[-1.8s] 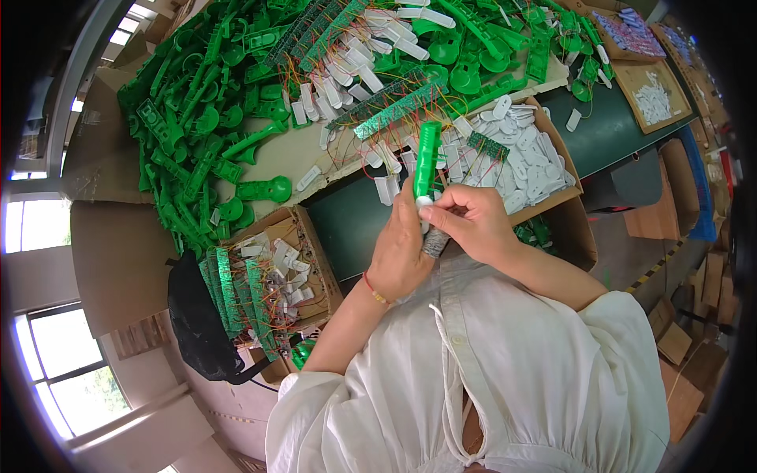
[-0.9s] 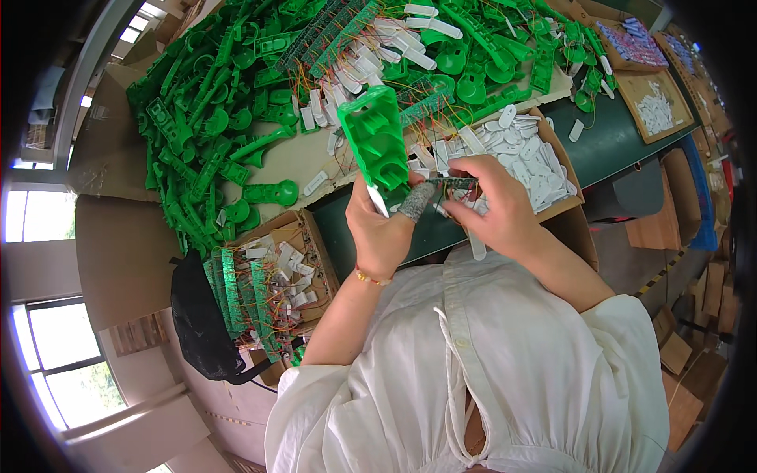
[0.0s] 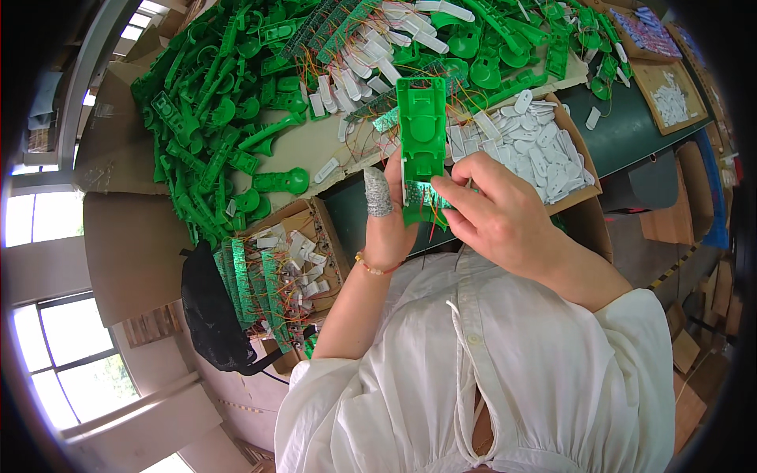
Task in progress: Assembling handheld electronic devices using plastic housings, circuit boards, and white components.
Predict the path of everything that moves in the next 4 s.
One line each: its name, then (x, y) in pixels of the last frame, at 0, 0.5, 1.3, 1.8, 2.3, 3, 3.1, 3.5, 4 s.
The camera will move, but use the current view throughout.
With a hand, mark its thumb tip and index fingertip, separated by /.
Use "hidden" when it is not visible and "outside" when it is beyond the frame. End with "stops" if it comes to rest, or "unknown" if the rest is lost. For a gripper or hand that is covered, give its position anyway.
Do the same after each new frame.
green plastic housing: (422, 147) (425, 159) (429, 145) (437, 148) (441, 143) (580, 227) (580, 227) hidden hidden
green plastic housing: (280, 181) (280, 181) (280, 181) (280, 181) (280, 181) (279, 172) (281, 169) (300, 158) (462, 152)
white plastic switch cover: (403, 180) (407, 179) (416, 180) (423, 181) (427, 183) hidden hidden hidden hidden
small wired circuit board: (420, 194) (429, 198) (435, 193) (439, 190) (440, 193) hidden hidden hidden hidden
small wired circuit board: (442, 196) (449, 199) (484, 174) (503, 161) (503, 161) (503, 161) (503, 161) (503, 161) hidden
left hand: (376, 167)/(420, 136) (423, 187)/(429, 164) (432, 191)/(436, 159) (406, 172)/(444, 156) (426, 187)/(430, 154) (293, 165)/(245, 155) (294, 164)/(253, 156) (303, 162)/(303, 149) (458, 210)/(449, 146)
right hand: (456, 201)/(448, 183) (455, 207)/(443, 182) (448, 200)/(433, 173) (460, 183)/(443, 161) (455, 188)/(442, 172) (610, 190)/(606, 178) (598, 176)/(594, 164) (555, 137)/(548, 127) (478, 199)/(471, 178)

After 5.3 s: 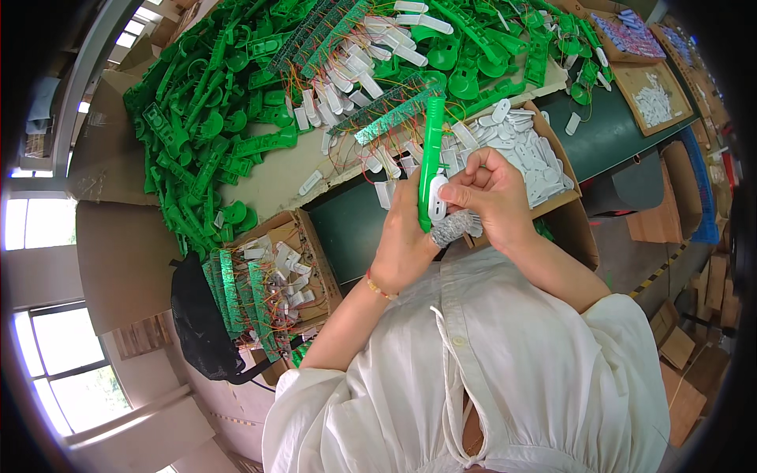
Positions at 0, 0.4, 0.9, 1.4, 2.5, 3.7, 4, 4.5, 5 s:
green plastic housing: (431, 161) (434, 154) (431, 170) (437, 165) (416, 149) (392, 170) (395, 170) stops
white plastic switch cover: (438, 197) (438, 202) hidden hidden (395, 212) (386, 204) (389, 203) stops
small wired circuit board: hidden hidden hidden hidden (439, 209) (402, 209) stops
left hand: (460, 218)/(425, 164) (441, 221)/(413, 163) (428, 201)/(370, 160) (420, 201)/(397, 155) (441, 216)/(419, 175) (354, 189)/(401, 169) (356, 190)/(409, 167) (366, 192)/(412, 166) (369, 193)/(413, 165)
right hand: (446, 186)/(471, 169) (449, 188)/(469, 176) (453, 181)/(446, 159) (451, 188)/(445, 168) (450, 216)/(456, 201) (432, 219)/(419, 198) (429, 216)/(418, 200) (432, 215)/(417, 194) (429, 210)/(424, 194)

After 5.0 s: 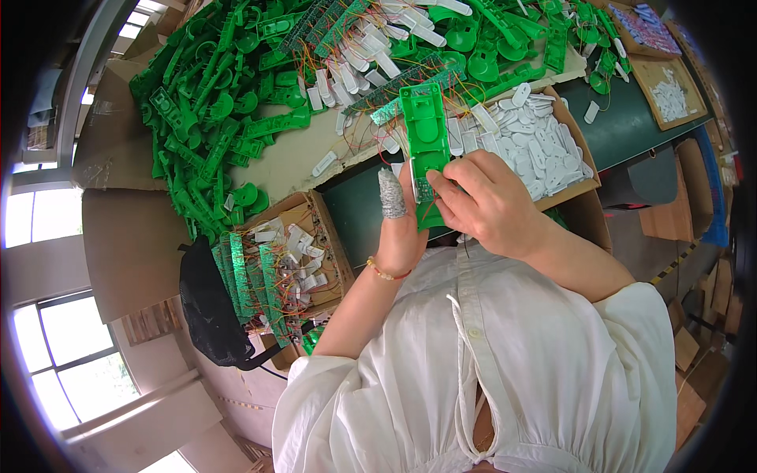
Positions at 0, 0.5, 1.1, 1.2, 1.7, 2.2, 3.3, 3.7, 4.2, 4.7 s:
green plastic housing: (427, 149) (432, 152) (450, 159) (450, 154) (465, 149) (598, 221) hidden hidden hidden hidden
green housing with threaded end: (278, 123) (278, 123) (278, 123) (278, 123) (278, 123) (277, 125) (369, 129) (385, 138) (409, 146) (253, 169)
white plastic switch cover: (413, 182) (415, 180) (423, 188) (425, 184) (448, 189) hidden hidden hidden hidden hidden
white plastic switch cover: hidden hidden hidden hidden hidden hidden hidden (540, 123) (460, 158) (515, 143)
left hand: (387, 173)/(433, 146) (431, 191)/(443, 166) (445, 205)/(447, 167) (446, 203)/(448, 163) (442, 190)/(462, 169) (261, 130)/(251, 137) (368, 180)/(403, 152) (380, 176)/(412, 161) (402, 187)/(432, 172) (269, 206)/(270, 176)
right hand: (450, 192)/(445, 176) (451, 209)/(465, 155) (450, 213)/(446, 201) (452, 207)/(444, 190) (466, 197)/(458, 172) (624, 234)/(609, 206) (540, 134)/(540, 123) (538, 130)/(531, 100) (466, 161)/(413, 141) (506, 138)/(499, 124)

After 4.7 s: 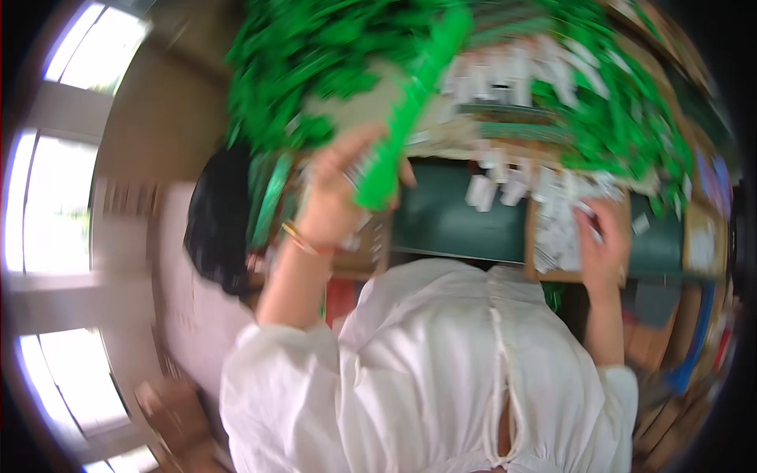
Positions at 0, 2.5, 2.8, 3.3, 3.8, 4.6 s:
green plastic housing: hidden (467, 135) (485, 153) (512, 178) (526, 196) (521, 191)
white plastic switch cover: (590, 222) (547, 224) (561, 232) (573, 234) (596, 195) (563, 221)
left hand: (380, 151)/(392, 123) (450, 151)/(497, 146) (462, 164)/(511, 161) (493, 197)/(525, 204) (509, 214)/(534, 220) (501, 209)/(531, 212)
right hand: (585, 214)/(587, 201) (557, 216)/(534, 201) (571, 218)/(547, 206) (578, 224)/(559, 217) (610, 179)/(584, 173) (573, 209)/(559, 195)

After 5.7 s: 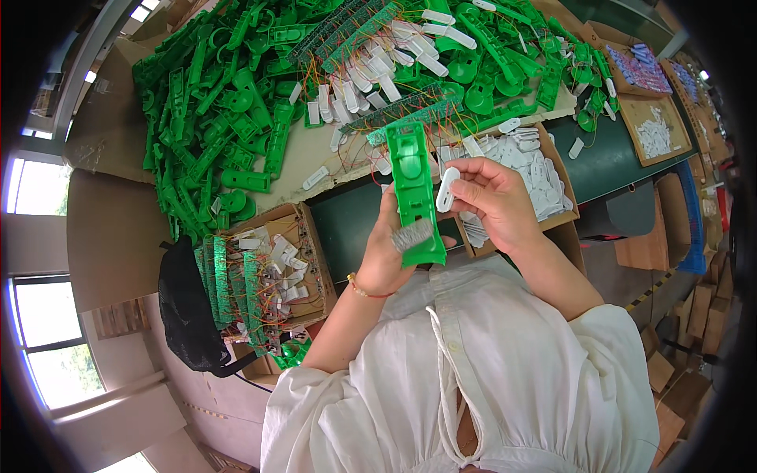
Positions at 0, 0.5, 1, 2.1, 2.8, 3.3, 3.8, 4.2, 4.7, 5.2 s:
green plastic housing: (415, 193) (425, 184) (433, 179) (313, 195) (326, 167) (302, 154) (277, 121) (312, 132) (357, 159) (372, 169)
white plastic switch cover: (447, 189) (439, 212) (439, 217) hidden hidden (296, 185) (291, 186) (324, 191) (349, 196) (359, 201)
long circuit board strip with wires: (393, 111) (393, 111) (393, 111) (366, 109) (411, 23) outside (414, 157) (404, 173) (395, 206) (400, 212)
long circuit board strip with wires: (412, 122) (412, 122) (412, 122) (412, 122) (456, 83) (475, 193) stops
left hand: (420, 211)/(418, 173) (431, 236)/(399, 162) (433, 221)/(380, 161) (309, 200)/(325, 184) (339, 184)/(344, 158) (324, 174)/(317, 146) (373, 174)/(327, 116) (361, 165)/(325, 141) (326, 172)/(378, 153) (345, 188)/(382, 165)
right hand: (455, 183)/(446, 166) (446, 205)/(445, 181) (447, 210)/(449, 193) (395, 101)/(394, 96) (469, 45)/(477, 39) (502, 21)/(509, 18) (495, 145)/(503, 140) (466, 181)/(460, 159) (455, 213)/(444, 187) (450, 218)/(444, 195)

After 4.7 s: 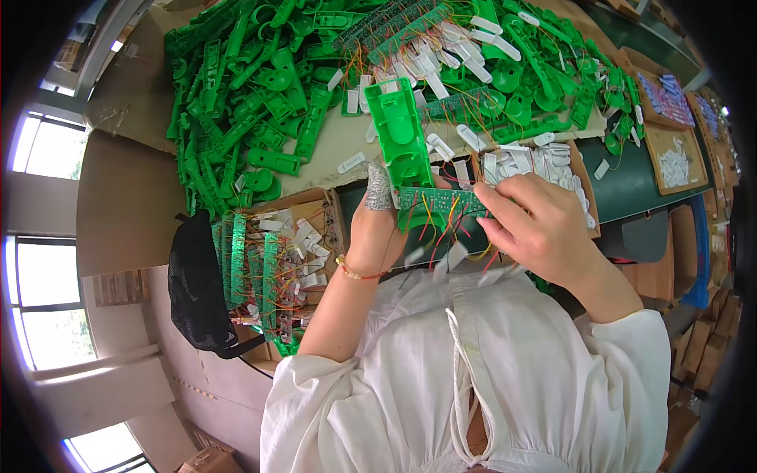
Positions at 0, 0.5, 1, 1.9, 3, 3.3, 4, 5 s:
green plastic housing: (405, 151) (417, 164) (419, 171) (415, 168) (458, 156) (468, 157) (476, 161) (577, 231)
white plastic switch cover: (392, 187) (399, 194) (401, 190) hidden (431, 193) (441, 199) (449, 193) (562, 264)
long circuit board strip with wires: (445, 201) (445, 208) (454, 209) (440, 195) (526, 178) stops
left hand: (374, 160)/(424, 149) (390, 178)/(425, 161) (412, 189)/(428, 170) (419, 185)/(423, 167) (453, 220)/(444, 161) (460, 223)/(452, 165) (460, 212)/(460, 168) (307, 152)/(298, 139)
right hand: (494, 216)/(488, 190) (487, 221)/(486, 197) (486, 225)/(482, 196) (465, 206)/(463, 184) (466, 214)/(449, 184) (477, 216)/(464, 188) (474, 202)/(467, 185) (576, 265)/(560, 227)

